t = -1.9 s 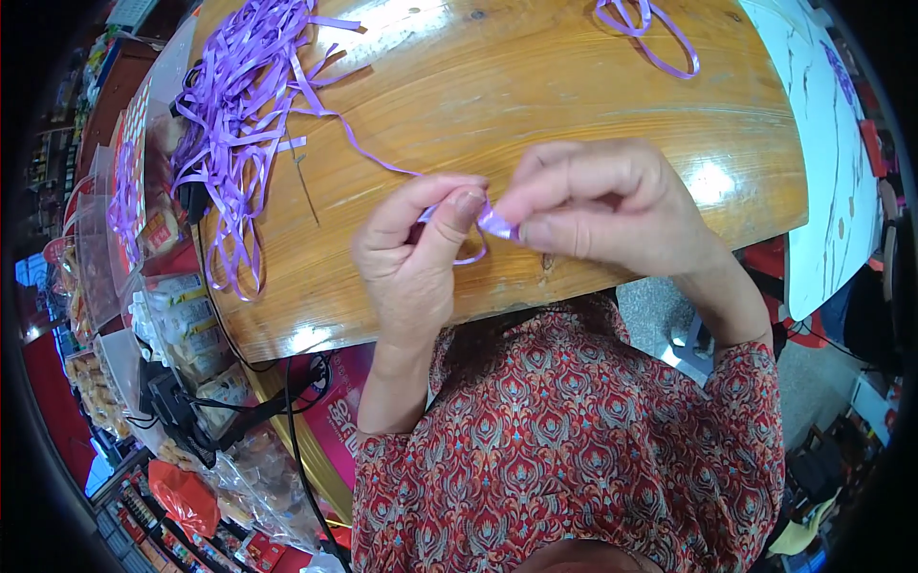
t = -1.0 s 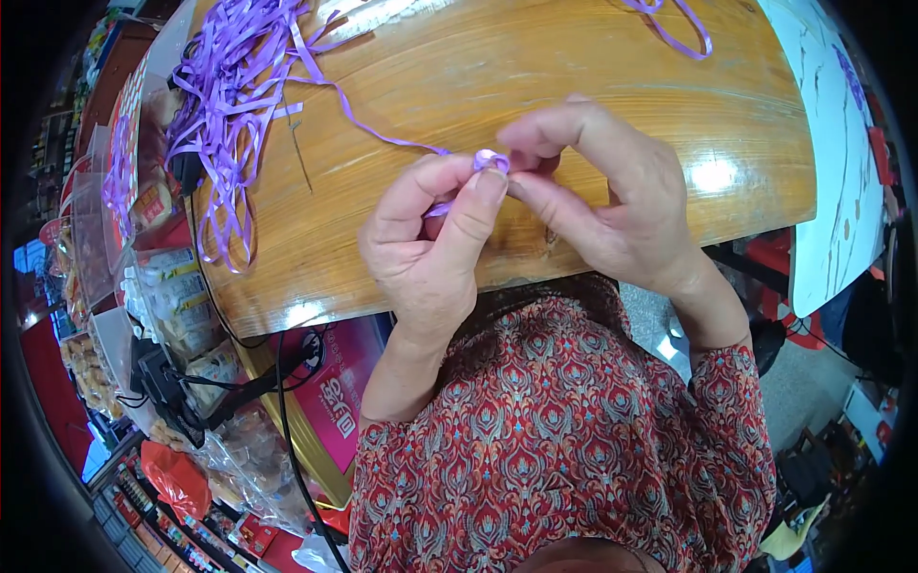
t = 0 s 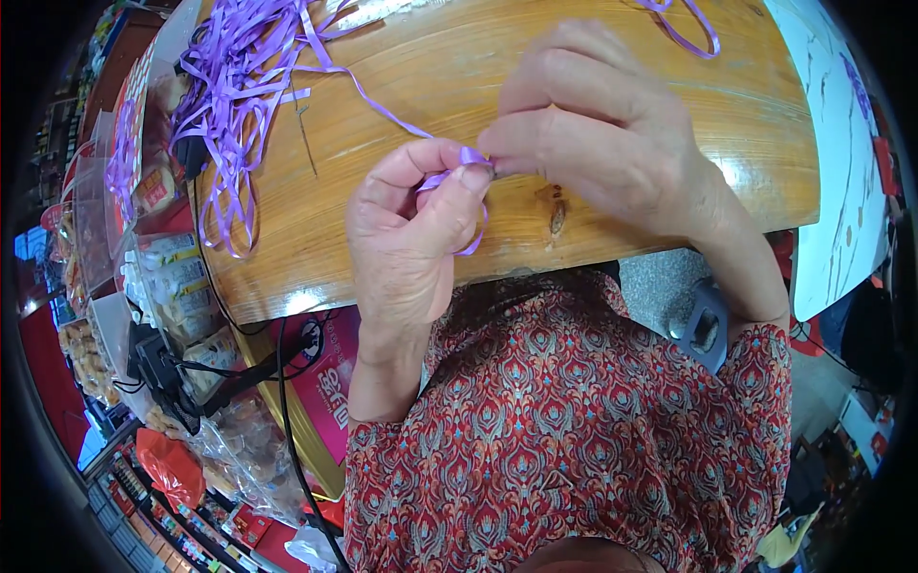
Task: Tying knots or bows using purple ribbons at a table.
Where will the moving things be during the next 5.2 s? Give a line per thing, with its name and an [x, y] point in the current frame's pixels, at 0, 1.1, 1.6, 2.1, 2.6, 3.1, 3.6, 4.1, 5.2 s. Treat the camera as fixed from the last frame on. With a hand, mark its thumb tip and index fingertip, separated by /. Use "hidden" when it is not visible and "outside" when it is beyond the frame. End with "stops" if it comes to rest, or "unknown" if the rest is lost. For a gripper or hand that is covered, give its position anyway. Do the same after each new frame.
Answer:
knotted purple ribbon strand: [462, 163] [472, 172] [478, 164] [436, 160] [380, 170] [370, 173] [388, 177] [389, 206] [445, 204]
left hand: [474, 173]/[469, 154] [445, 192]/[452, 162] [467, 179]/[465, 161] [358, 112]/[360, 102] [316, 125]/[319, 117] [313, 127]/[311, 117] [324, 129]/[322, 116] [331, 154]/[331, 146] [426, 162]/[414, 137]
right hand: [536, 163]/[506, 127] [514, 186]/[504, 163] [573, 126]/[543, 96] outside unknown

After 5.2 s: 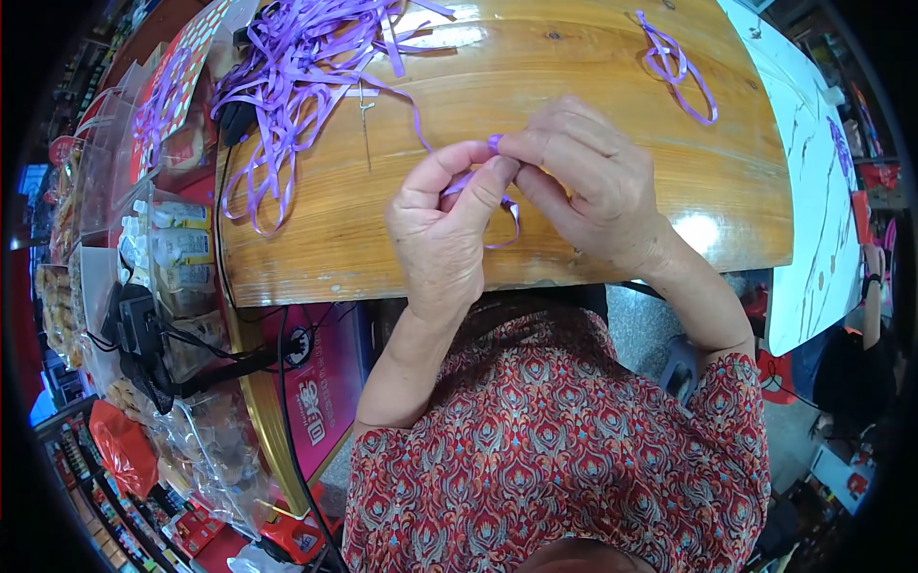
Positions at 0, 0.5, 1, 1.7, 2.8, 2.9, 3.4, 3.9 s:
knotted purple ribbon strand: [508, 203] [506, 224] [498, 226] [503, 215] [509, 194] [521, 199] [539, 200] [492, 222]
left hand: [499, 166]/[489, 145] [497, 191]/[494, 169] [498, 190]/[494, 177] [485, 202]/[477, 177] [498, 202]/[495, 185] [514, 213]/[508, 190] [520, 218]/[513, 195] [531, 218]/[525, 199]
right hand: [523, 166]/[506, 139] [529, 191]/[510, 165] [550, 201]/[500, 157] [520, 185]/[521, 179] [537, 204]/[539, 191] [545, 199]/[552, 191] [565, 198]/[560, 181] [586, 241]/[561, 192]

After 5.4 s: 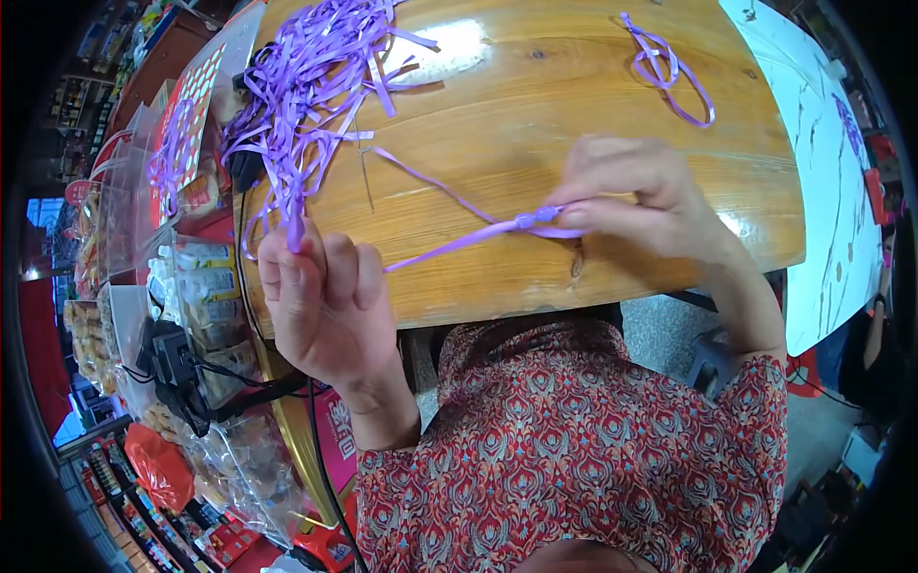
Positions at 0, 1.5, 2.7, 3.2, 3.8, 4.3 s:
knotted purple ribbon strand: [522, 222] [446, 177] [514, 189] [470, 183] stops
left hand: [289, 258]/[301, 255] [552, 163]/[519, 108] [552, 188]/[550, 177] [563, 186]/[557, 169] [580, 181]/[572, 170] [565, 185]/[566, 182]
right hand: [563, 230]/[547, 220] [587, 178]/[568, 139] [607, 212]/[600, 196] [598, 191]/[582, 161] [598, 183]/[596, 162] [590, 204]/[580, 149]

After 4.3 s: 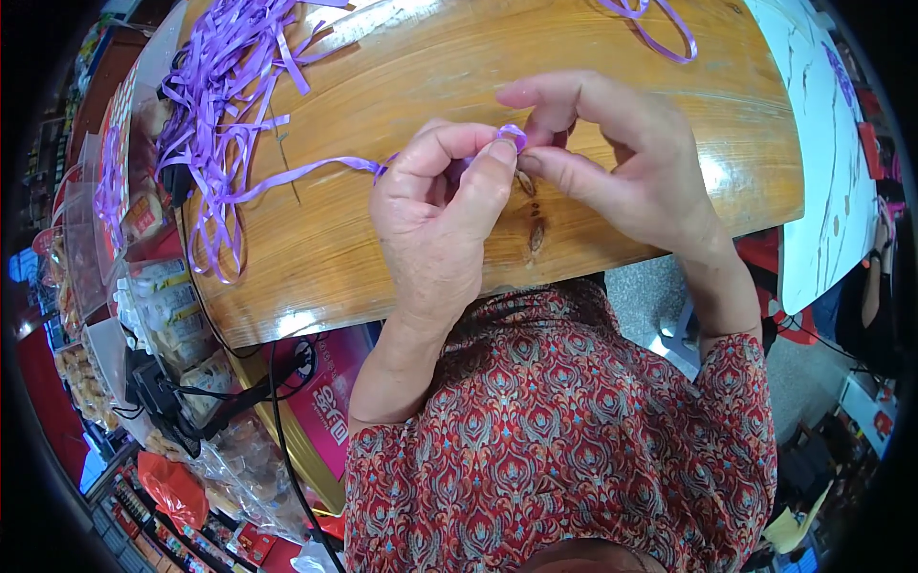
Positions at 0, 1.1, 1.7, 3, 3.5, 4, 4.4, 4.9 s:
knotted purple ribbon strand: [379, 169] [420, 154] [363, 167] [353, 155] [357, 158] [375, 157] [379, 160] [364, 151]
left hand: [501, 146]/[502, 141] [468, 130]/[456, 126] [452, 158]/[449, 132] [447, 148]/[441, 130] [451, 159]/[443, 144] [478, 166]/[474, 151] [496, 160]/[494, 137] [478, 138]/[477, 117]
right hand: [540, 164]/[517, 97] [505, 132]/[506, 112] [489, 131]/[491, 132] [498, 133]/[487, 111] [501, 156]/[492, 134] [509, 152]/[518, 140] [532, 129]/[540, 120] [560, 108]/[563, 53]

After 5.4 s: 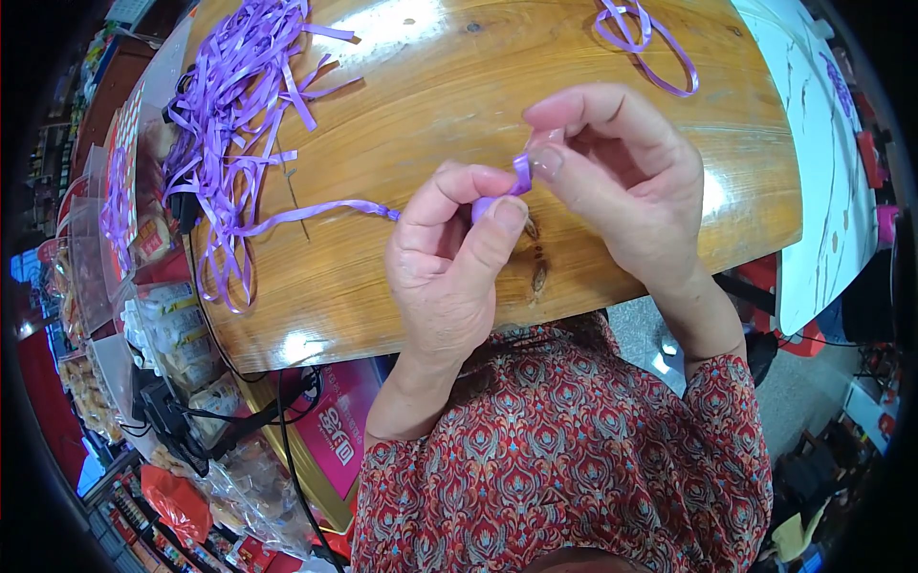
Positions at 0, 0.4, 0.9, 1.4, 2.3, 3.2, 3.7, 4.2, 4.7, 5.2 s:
knotted purple ribbon strand: [390, 215] [439, 200] [362, 181] [367, 189] [372, 224] [384, 245] [334, 243] [326, 252] [382, 275] [395, 281]
left hand: [511, 208]/[501, 183] [483, 185]/[478, 180] [398, 160]/[392, 155] [354, 138]/[346, 130] [363, 191]/[353, 185] [420, 224]/[399, 206] [432, 245]/[417, 227] [421, 264]/[414, 247] [427, 258]/[419, 256] [441, 274]/[424, 267]
right hand: [540, 169]/[530, 113] [589, 111]/[575, 70] outside outside [466, 158]/[432, 139] [449, 215]/[399, 202] [468, 244]/[428, 195] [500, 293]/[403, 266] [476, 277]/[457, 252] [453, 254]/[452, 240]

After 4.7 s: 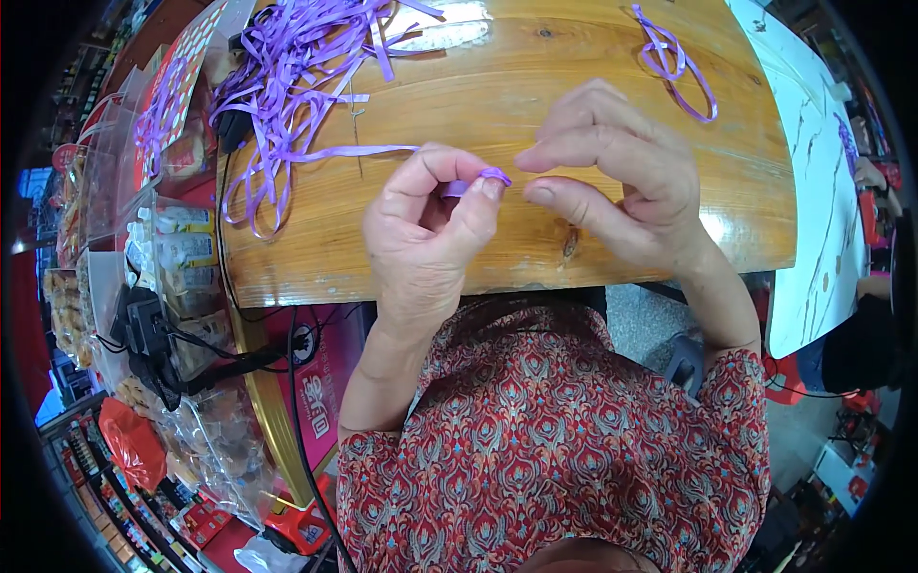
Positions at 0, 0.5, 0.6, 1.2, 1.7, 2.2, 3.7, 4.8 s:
knotted purple ribbon strand: [453, 188] [464, 195] [465, 191] [437, 140] [477, 191] [458, 144] [454, 156] [462, 167]
left hand: [498, 180]/[491, 176] [506, 197]/[494, 185] [507, 194]/[495, 183] [506, 183]/[494, 173] [531, 199]/[525, 179] [510, 185]/[507, 169] [505, 202]/[498, 193] [290, 123]/[281, 117]
right hand: [541, 197]/[536, 165] [520, 180]/[522, 169] [520, 184]/[515, 171] [544, 184]/[537, 163] [561, 174]/[565, 161] [552, 196]/[536, 142] [572, 211]/[554, 178] [656, 57]/[640, 42]

